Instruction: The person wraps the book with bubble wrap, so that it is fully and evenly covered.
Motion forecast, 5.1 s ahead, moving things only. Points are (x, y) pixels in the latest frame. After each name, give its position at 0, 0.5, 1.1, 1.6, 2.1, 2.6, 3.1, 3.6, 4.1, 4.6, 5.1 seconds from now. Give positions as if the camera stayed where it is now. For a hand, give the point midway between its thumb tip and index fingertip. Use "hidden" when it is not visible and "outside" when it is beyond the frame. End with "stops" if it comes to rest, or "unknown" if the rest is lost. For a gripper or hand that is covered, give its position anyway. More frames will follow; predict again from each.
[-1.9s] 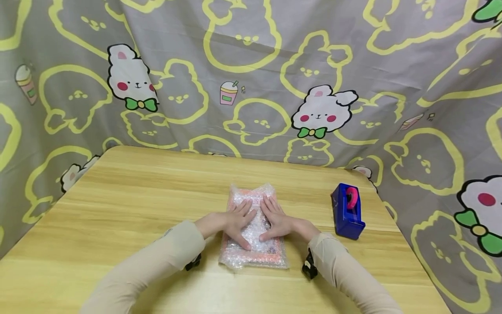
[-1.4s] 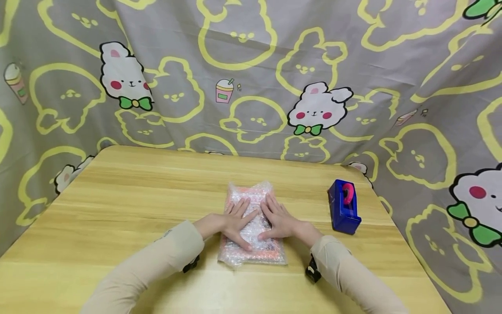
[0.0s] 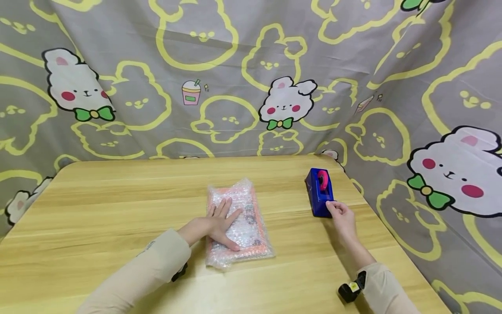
piece of clear tape: hidden hidden (327, 196) (329, 195) (332, 203) stops
right hand: (328, 205) (333, 200) (332, 199) (332, 198) (335, 203) (334, 214) (335, 208) (332, 207) stops

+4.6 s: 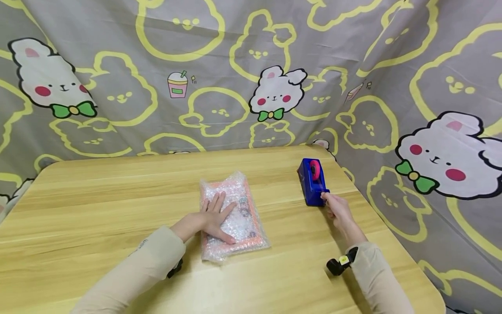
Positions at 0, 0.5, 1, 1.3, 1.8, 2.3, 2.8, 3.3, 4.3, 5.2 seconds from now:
piece of clear tape: (323, 194) (324, 194) (323, 195) (324, 196) (318, 200) (287, 201) (254, 211) (242, 214) stops
right hand: (325, 199) (324, 200) (324, 199) (324, 200) (317, 203) (290, 204) (258, 217) (246, 218) (245, 225) (245, 227)

